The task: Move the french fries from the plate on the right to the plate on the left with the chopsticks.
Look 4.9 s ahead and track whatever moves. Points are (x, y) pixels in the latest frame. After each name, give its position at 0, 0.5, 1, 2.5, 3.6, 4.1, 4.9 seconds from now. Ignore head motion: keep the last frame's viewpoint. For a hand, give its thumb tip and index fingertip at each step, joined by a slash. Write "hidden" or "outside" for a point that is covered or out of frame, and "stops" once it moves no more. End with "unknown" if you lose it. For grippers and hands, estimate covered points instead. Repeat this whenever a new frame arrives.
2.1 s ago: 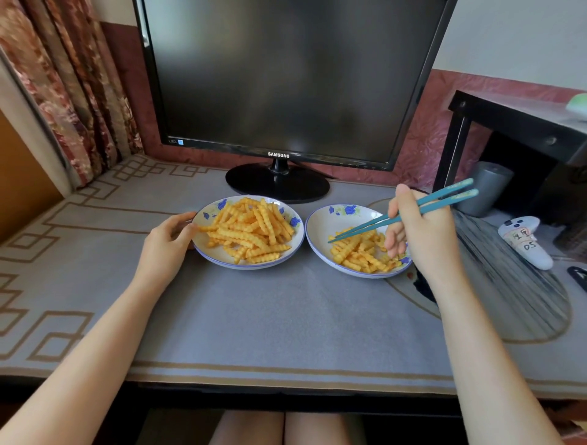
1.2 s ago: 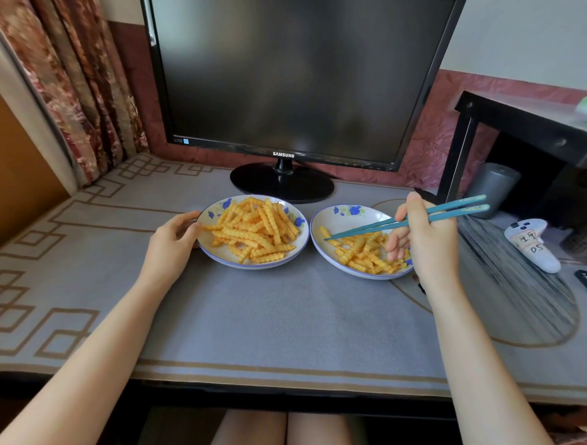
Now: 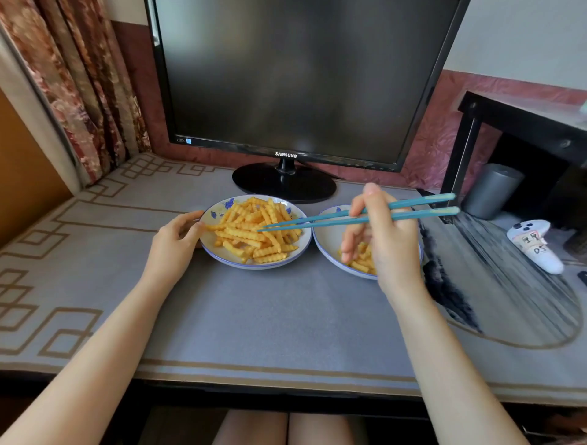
pair of teal chopsticks: (358, 217) (437, 218) (445, 219) (436, 217) (349, 201) (405, 209) (447, 226)
crinkle-cut french fry: hidden (366, 234) (366, 232) (345, 216) (273, 204) stops
right hand: (370, 188)/(354, 216) (445, 195)/(426, 217) (455, 198)/(436, 217) (453, 196)/(430, 216) (365, 181)/(346, 201) (413, 188)/(396, 206) (462, 208)/(439, 223)

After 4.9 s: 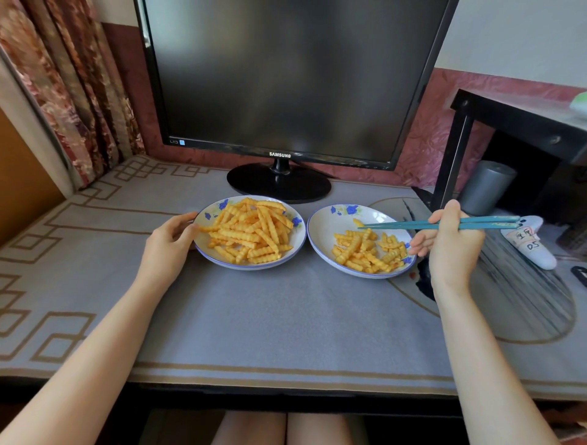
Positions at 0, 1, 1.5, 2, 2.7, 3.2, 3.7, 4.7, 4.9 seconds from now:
pair of teal chopsticks: (440, 224) (374, 216) (433, 221) (421, 219) (429, 218) (414, 220) (361, 211) (451, 221) (436, 224)
crinkle-cut french fry: (364, 228) (284, 230) (283, 232) (283, 232) (283, 232) (283, 232) hidden hidden hidden
crinkle-cut french fry: hidden hidden (345, 237) (343, 235) (332, 231) (333, 232) (281, 231) (288, 243) (288, 243)
right hand: (455, 205)/(432, 221) (387, 193)/(370, 212) (442, 197)/(425, 218) (432, 194)/(416, 217) (434, 192)/(420, 214) (425, 195)/(408, 218) (375, 186)/(359, 208) (457, 193)/(442, 217) (446, 195)/(431, 221)

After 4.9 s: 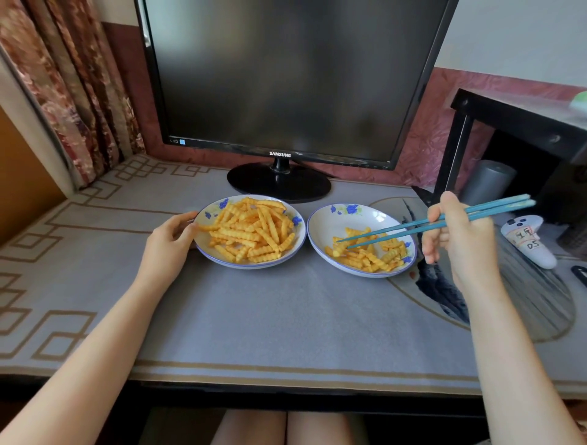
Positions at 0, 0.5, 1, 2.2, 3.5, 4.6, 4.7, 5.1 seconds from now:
pair of teal chopsticks: (436, 223) (428, 204) (317, 182) (429, 221) (417, 224) (411, 204) (428, 210) (455, 219)
crinkle-cut french fry: (338, 250) (324, 206) (242, 196) (247, 204) hidden hidden hidden hidden
crinkle-cut french fry: hidden (346, 244) (346, 244) (346, 244) (334, 234) (278, 205) stops
right hand: (446, 194)/(431, 220) (439, 181)/(424, 202) (327, 156)/(314, 181) (437, 196)/(423, 217) (430, 201)/(416, 222) (420, 181)/(402, 202) (440, 188)/(420, 208) (467, 197)/(447, 214)

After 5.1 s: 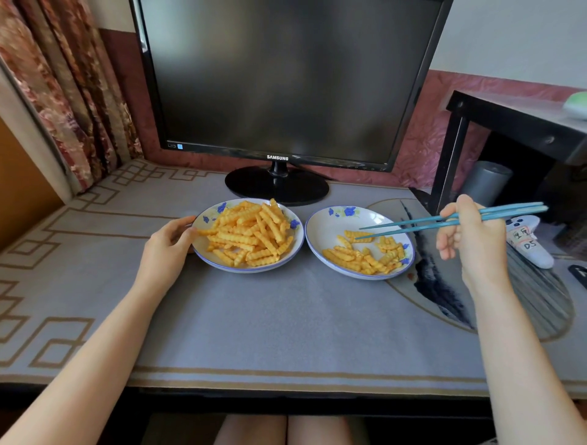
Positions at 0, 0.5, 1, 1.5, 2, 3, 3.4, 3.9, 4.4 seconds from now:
pair of teal chopsticks: (451, 220) (438, 221) (429, 214) (343, 206) (418, 214) (425, 223) (427, 214) (348, 198) (338, 205)
crinkle-cut french fry: (359, 237) (360, 233) (343, 217) (263, 219) (263, 220) (263, 220) (263, 220) hidden hidden
crinkle-cut french fry: (344, 242) (344, 242) (344, 242) (344, 242) (344, 242) (344, 242) (332, 227) (247, 221) (245, 223)
right hand: (463, 198)/(443, 216) (452, 202)/(435, 217) (445, 195)/(429, 211) (355, 183)/(339, 205) (426, 190)/(413, 210) (433, 190)/(419, 220) (443, 189)/(426, 211) (366, 169)/(352, 194) (348, 178)/(333, 204)

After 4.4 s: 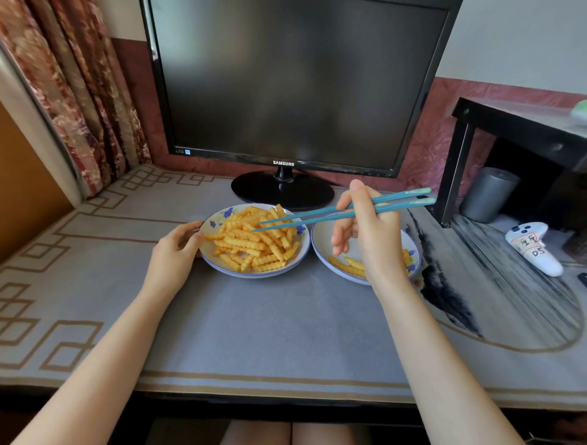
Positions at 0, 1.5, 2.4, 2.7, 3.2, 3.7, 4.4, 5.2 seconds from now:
pair of teal chopsticks: (345, 211) (409, 210) (406, 224) (429, 233) (422, 233) (425, 226) (425, 230) (416, 220)
crinkle-cut french fry: hidden (310, 214) (270, 226) stops
crinkle-cut french fry: (339, 264) (339, 264) (339, 264) (339, 264) (339, 261) (330, 239) (332, 246) (322, 221)
right hand: (355, 185)/(341, 211) (424, 185)/(409, 209) (417, 199)/(403, 221) (438, 207)/(427, 228) (430, 204)/(419, 229) (440, 203)/(427, 224) (432, 205)/(419, 229) (433, 196)/(415, 219)

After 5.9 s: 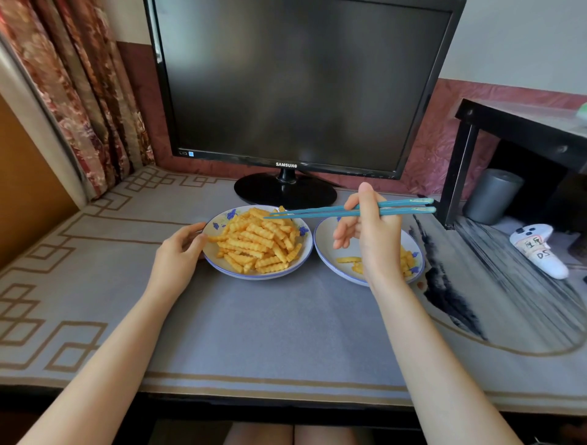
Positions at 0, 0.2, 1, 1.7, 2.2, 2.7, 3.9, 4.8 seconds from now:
pair of teal chopsticks: (349, 210) (388, 209) (438, 233) (365, 204) (372, 207) (467, 236) (481, 247) (426, 229)
crinkle-cut french fry: (349, 261) (349, 261) (350, 258) (281, 206) (284, 214) stops
crinkle-cut french fry: hidden hidden hidden hidden (371, 263) (371, 263) (371, 263) (323, 228)
right hand: (363, 188)/(348, 210) (403, 185)/(388, 208) (446, 206)/(434, 228) (385, 184)/(367, 203) (386, 185)/(371, 206) (480, 208)/(464, 231) (494, 221)/(474, 241) (449, 206)/(435, 227)

